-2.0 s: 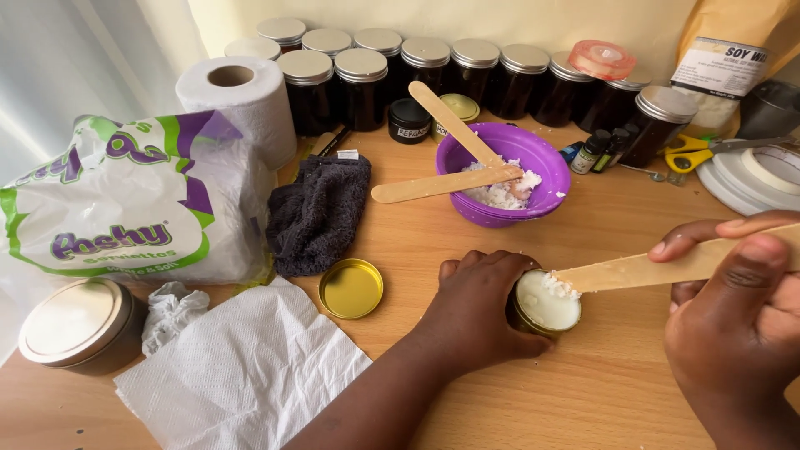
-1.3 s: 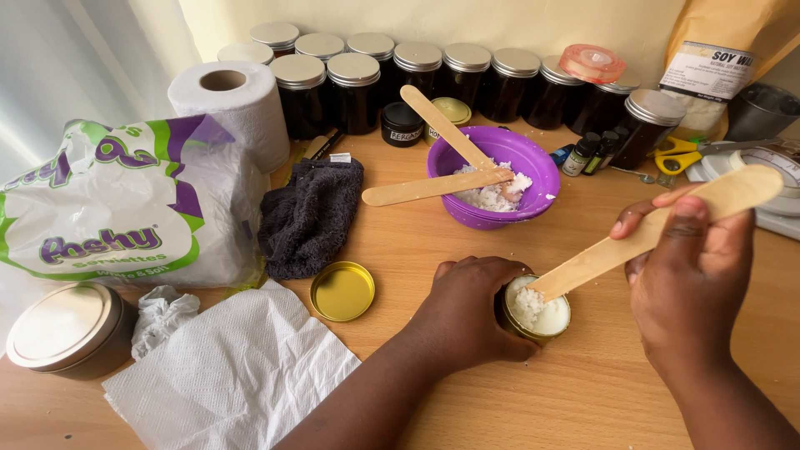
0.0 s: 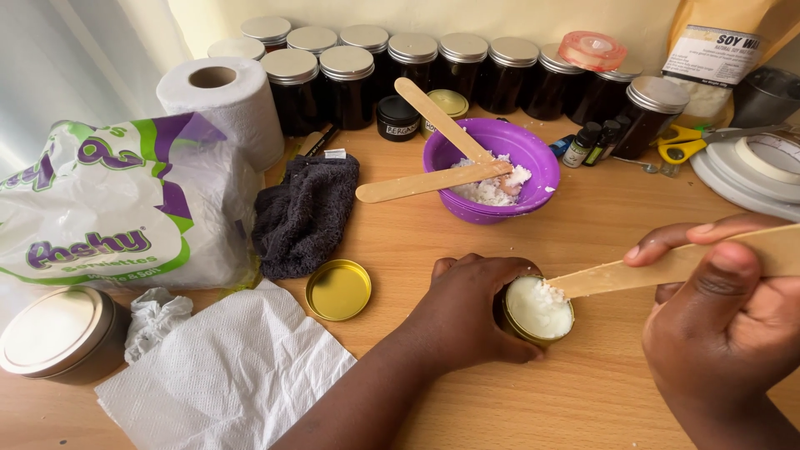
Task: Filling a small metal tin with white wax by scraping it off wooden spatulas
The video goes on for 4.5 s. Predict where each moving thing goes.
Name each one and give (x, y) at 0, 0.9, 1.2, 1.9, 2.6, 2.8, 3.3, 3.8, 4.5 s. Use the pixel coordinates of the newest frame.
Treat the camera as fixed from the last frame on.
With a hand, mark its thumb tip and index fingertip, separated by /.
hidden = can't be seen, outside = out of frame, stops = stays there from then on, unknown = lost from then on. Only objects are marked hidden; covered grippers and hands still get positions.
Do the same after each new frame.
pale wooden spatula: (685, 264) (674, 236) (680, 262) (673, 260) (674, 249) (670, 243) (672, 230) (680, 254) (650, 274)
left hand: (540, 362)/(537, 292) (518, 353)/(534, 254) (547, 366)/(529, 274) (535, 359)/(534, 281) (536, 359)/(531, 278) (537, 361)/(532, 282) (539, 360)/(533, 280) (529, 355)/(528, 254) (535, 346)/(530, 296)
right hand: (739, 240)/(696, 246) (744, 195)/(713, 200) (771, 240)/(719, 243) (733, 248)/(700, 245) (727, 223)/(705, 230) (731, 212)/(719, 222) (736, 189)/(720, 200) outside/(749, 221) (681, 249)/(655, 254)

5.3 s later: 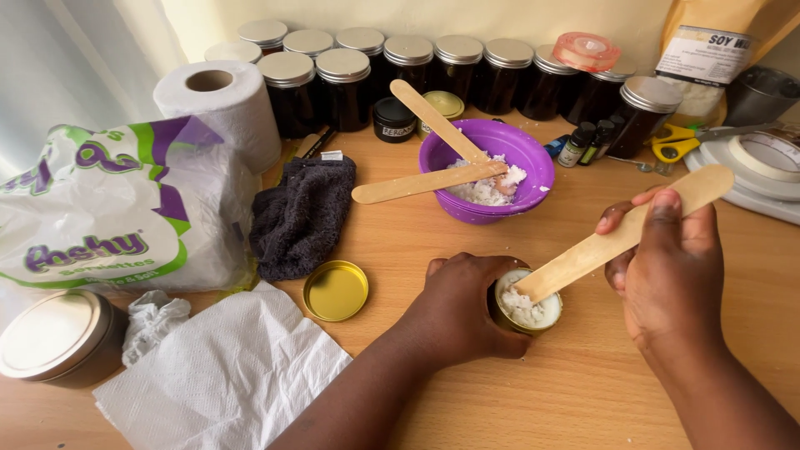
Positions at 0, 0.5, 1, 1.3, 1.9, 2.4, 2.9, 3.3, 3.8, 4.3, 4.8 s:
pale wooden spatula: (624, 234) (662, 270) (642, 270) (641, 225) (639, 239) (673, 266) (636, 266) (611, 229) (666, 252) (664, 274) (619, 260)
left hand: (525, 347)/(530, 291) (517, 346)/(528, 277) (533, 357)/(522, 277) (533, 360)/(527, 288) (523, 347)/(517, 251) (522, 345)/(528, 251) (530, 349)/(523, 289) (535, 353)/(531, 286) (510, 345)/(522, 245) (543, 366)/(526, 280) (536, 368)/(535, 290)
right hand: (669, 192)/(645, 202) (727, 249)/(686, 251) (666, 247)/(646, 252) (670, 187)/(657, 193) (696, 198)/(667, 204) (724, 245)/(688, 248) (660, 249)/(640, 251) (653, 178)/(629, 192) (721, 224)/(685, 233) (707, 262)/(674, 260) (639, 236)/(618, 247)

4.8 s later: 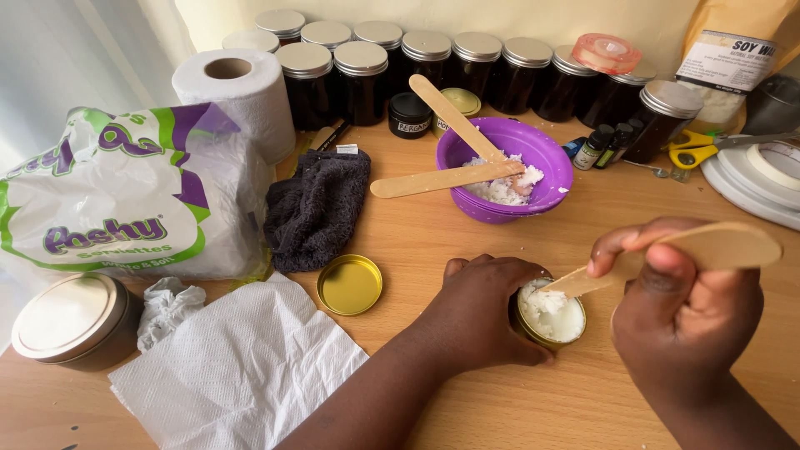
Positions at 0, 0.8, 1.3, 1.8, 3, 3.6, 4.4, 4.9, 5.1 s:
small gold tin of white wax: (549, 312) (548, 311) (549, 310) (548, 309) (547, 309) (562, 302) (526, 148) (525, 143) (525, 142)
pale wooden spatula: (642, 262) (692, 242) (692, 276) (692, 270) (637, 249) (702, 231) (668, 188) (626, 200) (622, 208)
left hand: (548, 369)/(549, 291) (534, 356)/(546, 256) (553, 364)/(544, 283) (555, 368)/(546, 280) (557, 367)/(546, 293) (572, 360)/(559, 274) (480, 160)/(548, 108) (498, 152)/(544, 131) (502, 151)/(542, 129)
right hand: (666, 239)/(640, 250) (761, 201)/(718, 211) (782, 265)/(725, 261) (732, 251)/(699, 255) (688, 207)/(657, 216) (735, 192)/(724, 198) (724, 192)/(688, 187) (676, 198)/(639, 198) (654, 215)/(635, 213)

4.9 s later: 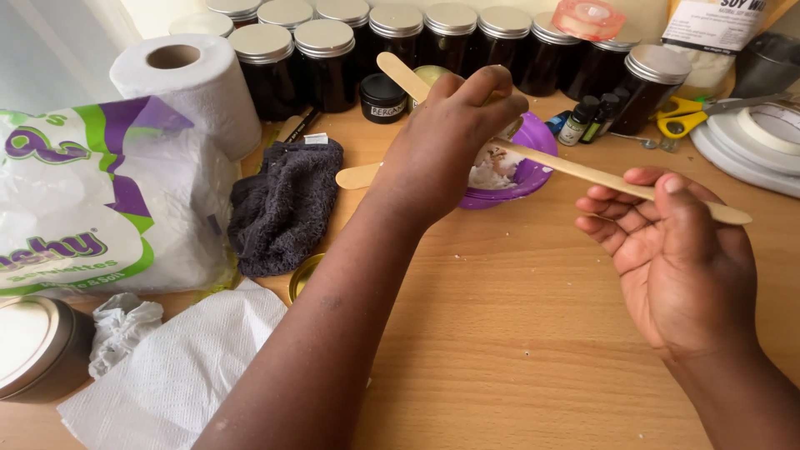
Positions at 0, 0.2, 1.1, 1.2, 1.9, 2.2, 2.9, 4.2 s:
small gold tin of white wax: (502, 125) (502, 123) (495, 114) (491, 119) (470, 124) (483, 127) (465, 113) (520, 309)
pale wooden spatula: (615, 183) (611, 192) (597, 180) (603, 191) (546, 219) (586, 209) (576, 193) (539, 208)
wooden spatula with waxy tip: (376, 174) (376, 174) (376, 174) (376, 174) (376, 174) (376, 174) (376, 174) (411, 167)
left hand: (474, 137)/(523, 111) (478, 135)/(520, 109) (456, 145)/(511, 88) (481, 143)/(513, 88) (469, 148)/(481, 108) (464, 140)/(493, 101) (448, 130)/(451, 114) (358, 161)/(395, 159)
right hand: (669, 178)/(629, 179) (646, 198)/(625, 197) (656, 195)/(617, 175) (642, 202)/(609, 174) (557, 259)/(534, 204) (619, 240)/(597, 199) (589, 243)/(581, 186) (552, 248)/(533, 199)

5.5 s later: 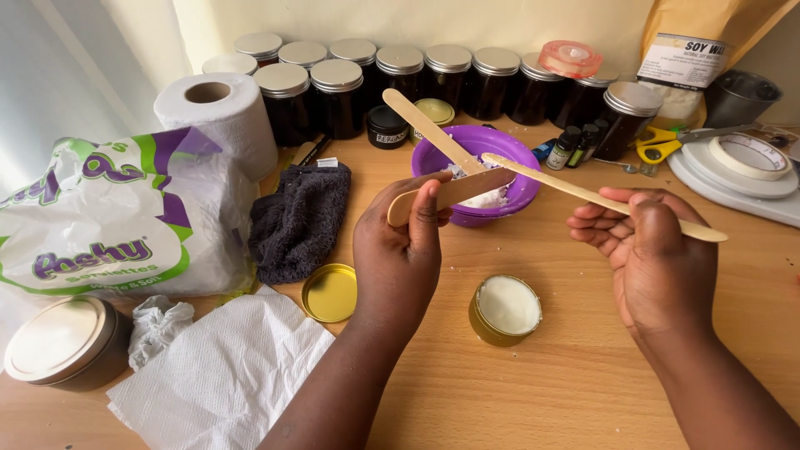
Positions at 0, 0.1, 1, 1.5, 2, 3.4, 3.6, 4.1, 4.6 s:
pale wooden spatula: (602, 200) (611, 200) (531, 210) (617, 197) (669, 195) (671, 213) (652, 235) (652, 262) (641, 263)
wooden spatula with waxy tip: (450, 193) (449, 193) (418, 192) (412, 188) (414, 185) (402, 167) stops
left hand: (431, 185)/(451, 184) (427, 184)/(447, 181) (379, 176)/(411, 184) (367, 174)/(393, 184) (416, 181)/(407, 179) (442, 223)/(391, 213) (537, 334)/(468, 245) (522, 344)/(491, 222) (520, 339)/(485, 228)
right hand: (637, 202)/(605, 197) (643, 199)/(615, 198) (541, 246)/(532, 210) (644, 202)/(628, 182) (739, 176)/(701, 190) (752, 191)/(728, 165) (745, 210)/(682, 213) (726, 247)/(696, 239) (718, 246)/(690, 239)

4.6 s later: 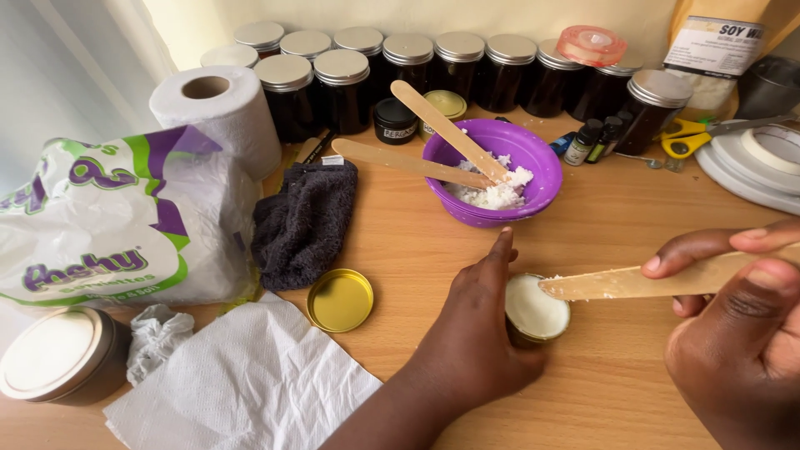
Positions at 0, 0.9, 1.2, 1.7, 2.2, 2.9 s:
pale wooden spatula: (685, 278) (668, 237) (650, 236) (673, 251) (671, 286) (670, 238)
left hand: (540, 351)/(501, 230) (544, 353)/(535, 288) (546, 353)/(535, 285) (535, 344)/(525, 268) (546, 356)/(536, 287) (550, 362)/(541, 291)
right hand: (784, 263)/(743, 251) (718, 203)/(691, 211) (697, 198)/(683, 199) (770, 210)/(751, 200) (733, 282)/(713, 272) (717, 200)/(704, 208)

